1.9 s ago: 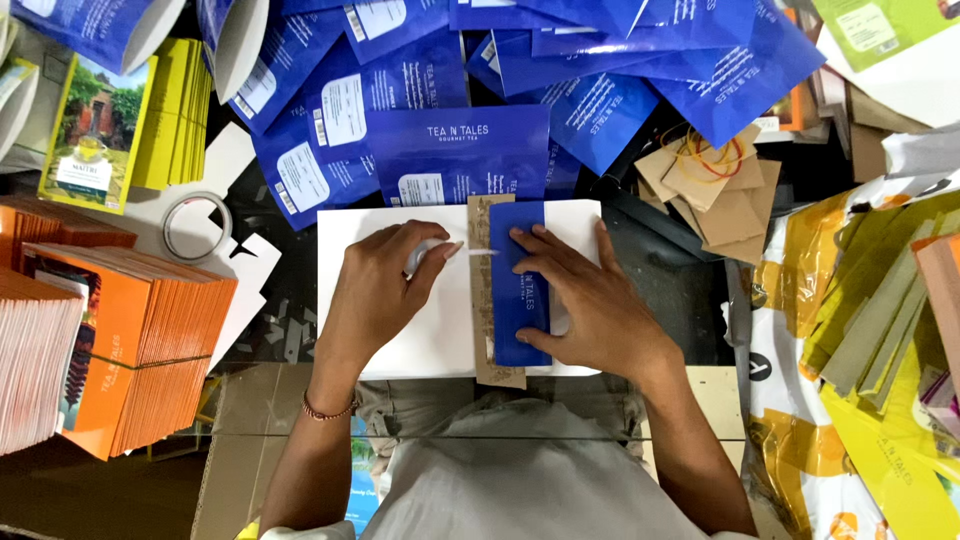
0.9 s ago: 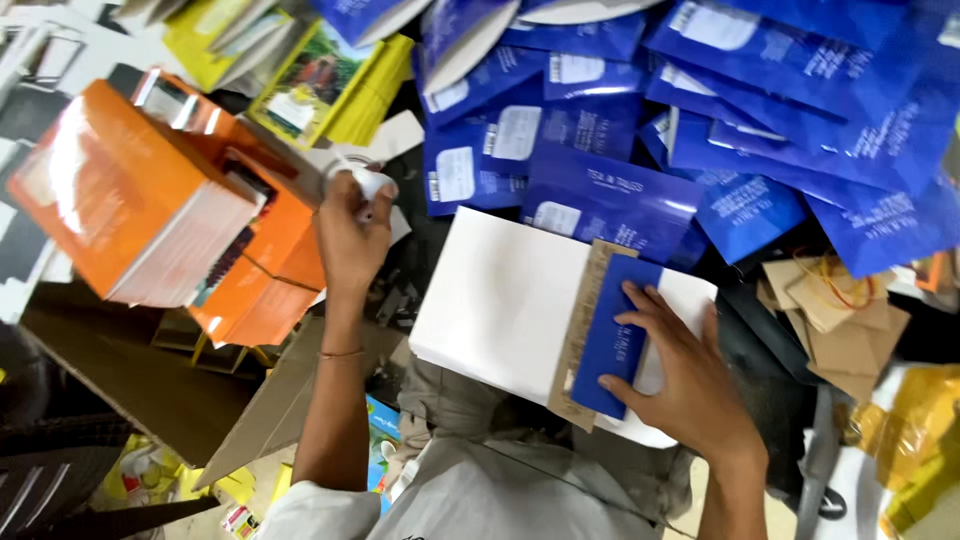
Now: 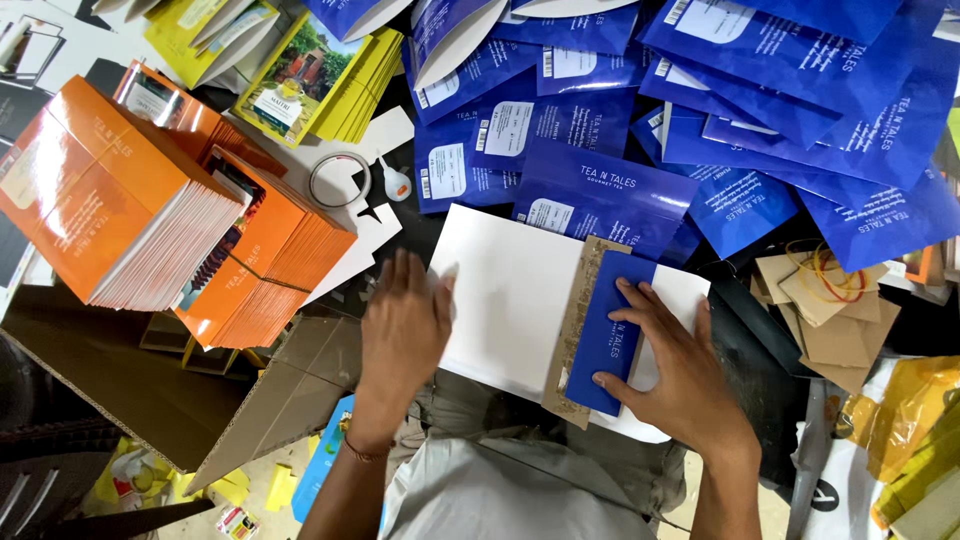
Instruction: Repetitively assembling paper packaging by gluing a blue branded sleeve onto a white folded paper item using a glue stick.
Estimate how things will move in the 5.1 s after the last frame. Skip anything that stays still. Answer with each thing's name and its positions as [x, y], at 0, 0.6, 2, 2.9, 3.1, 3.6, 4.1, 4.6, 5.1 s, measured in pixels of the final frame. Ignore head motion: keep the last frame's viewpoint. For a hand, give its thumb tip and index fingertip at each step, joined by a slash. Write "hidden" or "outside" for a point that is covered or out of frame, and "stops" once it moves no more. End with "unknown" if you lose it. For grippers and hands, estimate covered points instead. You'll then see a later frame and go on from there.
left hand: [447, 273]/[418, 266] [467, 266]/[445, 297] [597, 308]/[608, 266] [593, 343]/[605, 303] [585, 375]/[597, 332] [574, 435]/[583, 390] [611, 319]/[615, 285] [614, 289]/[623, 257] [593, 317]/[608, 288]

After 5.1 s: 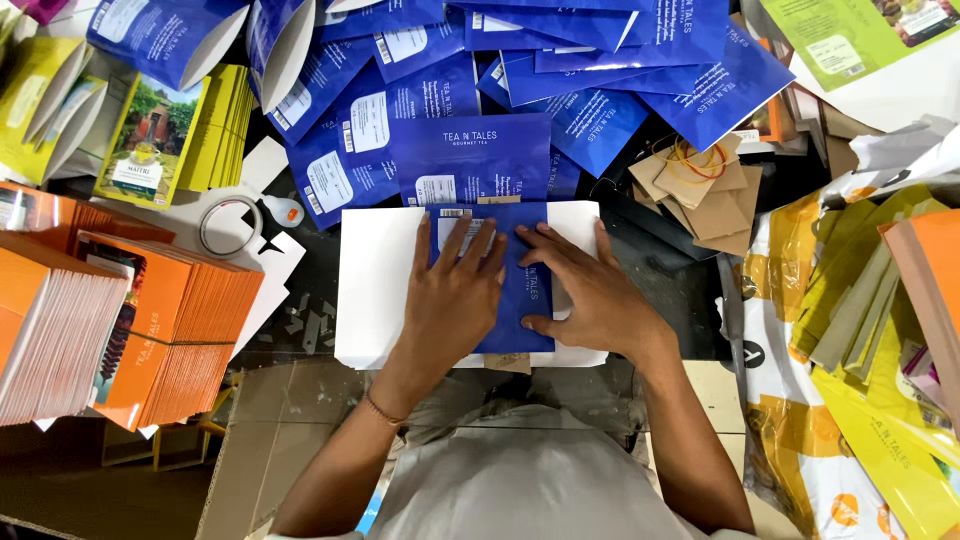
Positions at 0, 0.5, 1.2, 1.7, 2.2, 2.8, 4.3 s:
brown cardboard strip: [507, 363] [507, 363] [536, 396] [513, 346] [520, 334] [517, 328] [495, 278]
blue Tea N Tales paper sleeve, white inside: [492, 279] [485, 280] [481, 292] [363, 127] [295, 10] [364, 35] [360, 48]
left hand: [498, 270]/[504, 240] [457, 226]/[445, 200] [398, 240]/[393, 251] [274, 128]/[274, 145] [221, 66]/[231, 76] [296, 72]/[268, 49] [502, 311]/[491, 254]
right hand: [525, 325]/[520, 264] [540, 314]/[545, 275] [526, 389]/[528, 412] [560, 416]/[573, 442] [566, 401]/[585, 433] [566, 397]/[584, 421] [574, 334]/[572, 333]

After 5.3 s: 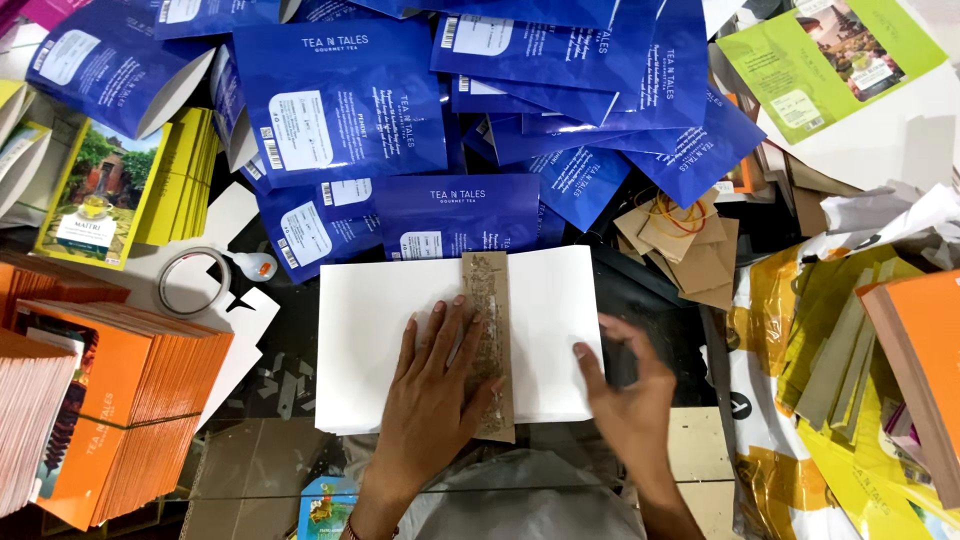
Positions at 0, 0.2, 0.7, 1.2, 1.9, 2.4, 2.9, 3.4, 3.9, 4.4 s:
small white glue bottle: [255, 266] [255, 266] [255, 266] [255, 266] [255, 266] [255, 266] [248, 263] [282, 285] [423, 400] [428, 397]
blue Tea N Tales paper sleeve, white inside: [462, 341] [462, 339] [463, 339] [497, 333] stops
left hand: [498, 377]/[483, 314] [496, 376]/[480, 315] [498, 374]/[480, 310] [482, 363]/[480, 310] [488, 360]/[484, 309] [485, 359]/[481, 310] [260, 265]/[212, 248] [288, 292]/[282, 263] [448, 405]/[438, 386] [451, 396]/[448, 392]
right hand: [579, 354]/[602, 317] [588, 340]/[590, 357] [568, 344]/[567, 279] [502, 348]/[496, 291] [508, 348]/[494, 293] [507, 349]/[493, 295] [514, 359]/[497, 316] [515, 364]/[503, 325] [516, 376]/[506, 327] [515, 377]/[510, 332]

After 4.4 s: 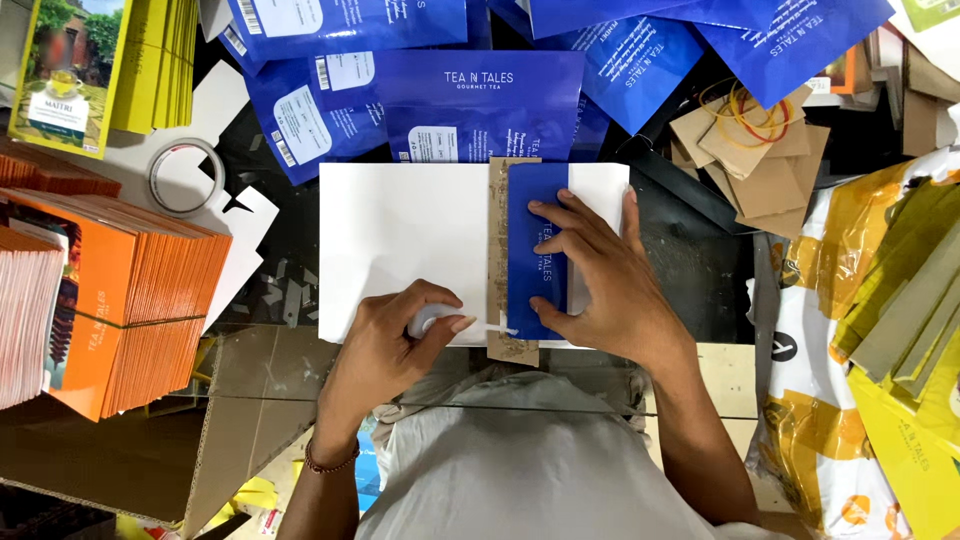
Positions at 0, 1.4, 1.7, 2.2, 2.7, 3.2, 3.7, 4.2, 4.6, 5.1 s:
small white glue bottle: [437, 320] [443, 182] [425, 170] [242, 190] [277, 210] stops
left hand: [461, 320]/[459, 315] [470, 166]/[457, 170] [437, 163]/[437, 151] [253, 194]/[226, 170] [291, 213]/[259, 185] [353, 280]/[302, 257] [323, 266]/[350, 294] [506, 244]/[502, 180] [504, 246]/[501, 188] [501, 246]/[507, 193]

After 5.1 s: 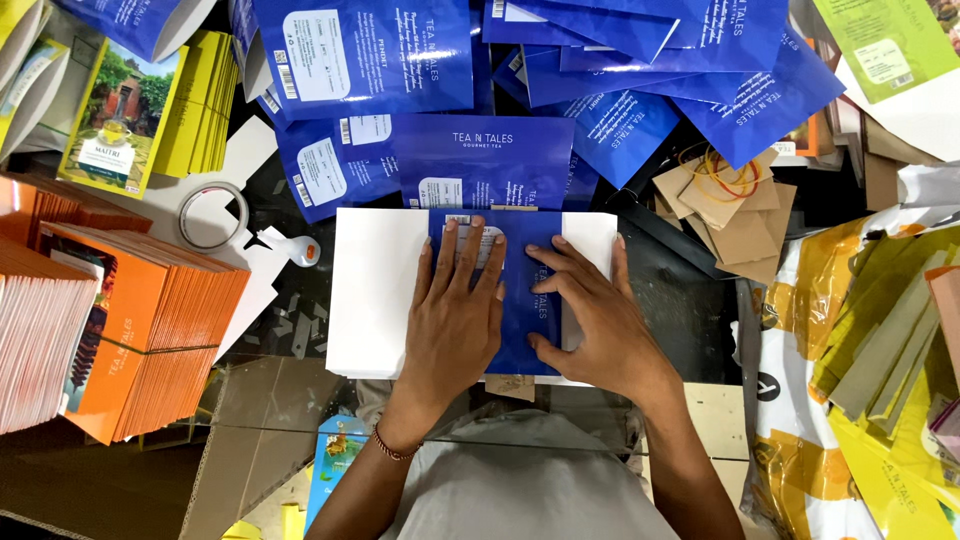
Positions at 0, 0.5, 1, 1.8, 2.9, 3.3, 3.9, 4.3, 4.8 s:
brown cardboard strip: [510, 387] [510, 387] [510, 387] [510, 387] [510, 387] [469, 184] [594, 337] [598, 269] [614, 267]
blue Tea N Tales paper sleeve, white inside: [497, 293] [496, 292] [496, 292] [499, 292] [496, 291] [485, 278] [501, 276] [372, 126] outside
left hand: [499, 286]/[505, 238] [502, 304]/[515, 258] [510, 375]/[520, 334] [529, 297]/[524, 258] [473, 233]/[463, 204] [429, 216]/[424, 221] [401, 237]/[415, 253] [270, 152]/[267, 164] outside
right hand: [530, 341]/[533, 296] [530, 339]/[533, 295] [531, 334]/[535, 299] [528, 339]/[536, 299] [532, 337]/[536, 296] [592, 359]/[597, 358] [578, 353]/[587, 339] [653, 350]/[660, 338] [669, 339]/[681, 334]

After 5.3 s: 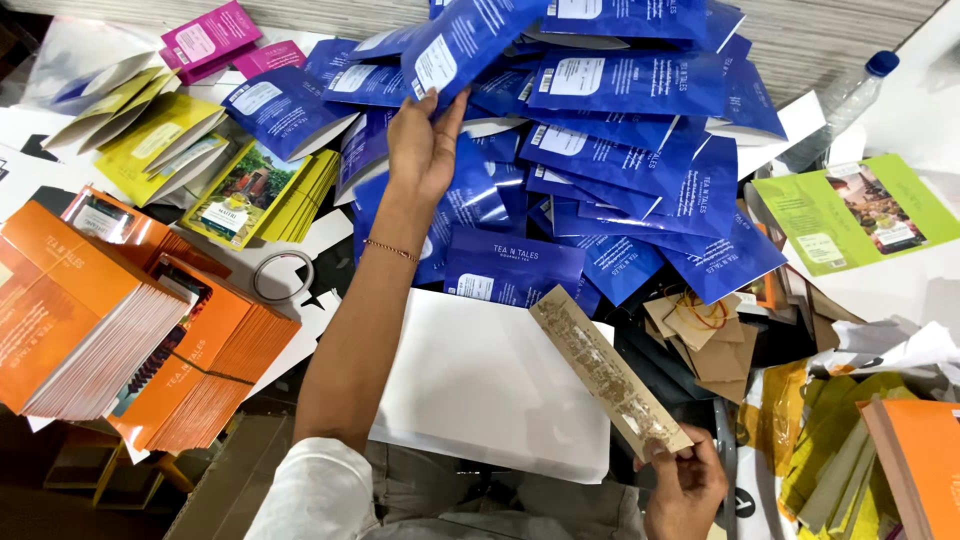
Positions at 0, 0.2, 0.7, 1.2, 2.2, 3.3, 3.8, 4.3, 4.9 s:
brown cardboard strip: [609, 374] [610, 375] [598, 373] [595, 375] [524, 370] [535, 388] stops
blue Tea N Tales paper sleeve, white inside: [470, 36] [469, 50] [448, 99] [384, 146] stops
left hand: [431, 94]/[430, 85] [429, 103]/[426, 89] [410, 149]/[383, 137] [389, 156]/[363, 146] [453, 367]/[450, 331] [524, 364]/[522, 324] [529, 369]/[537, 342] stops
right hand: [655, 437]/[662, 435] [653, 439]/[661, 436] [643, 434]/[649, 431] [641, 433]/[646, 431] [573, 458]/[585, 436] [588, 418]/[629, 381] [575, 422]/[618, 378] [599, 411]/[609, 389] [609, 391]/[593, 347]

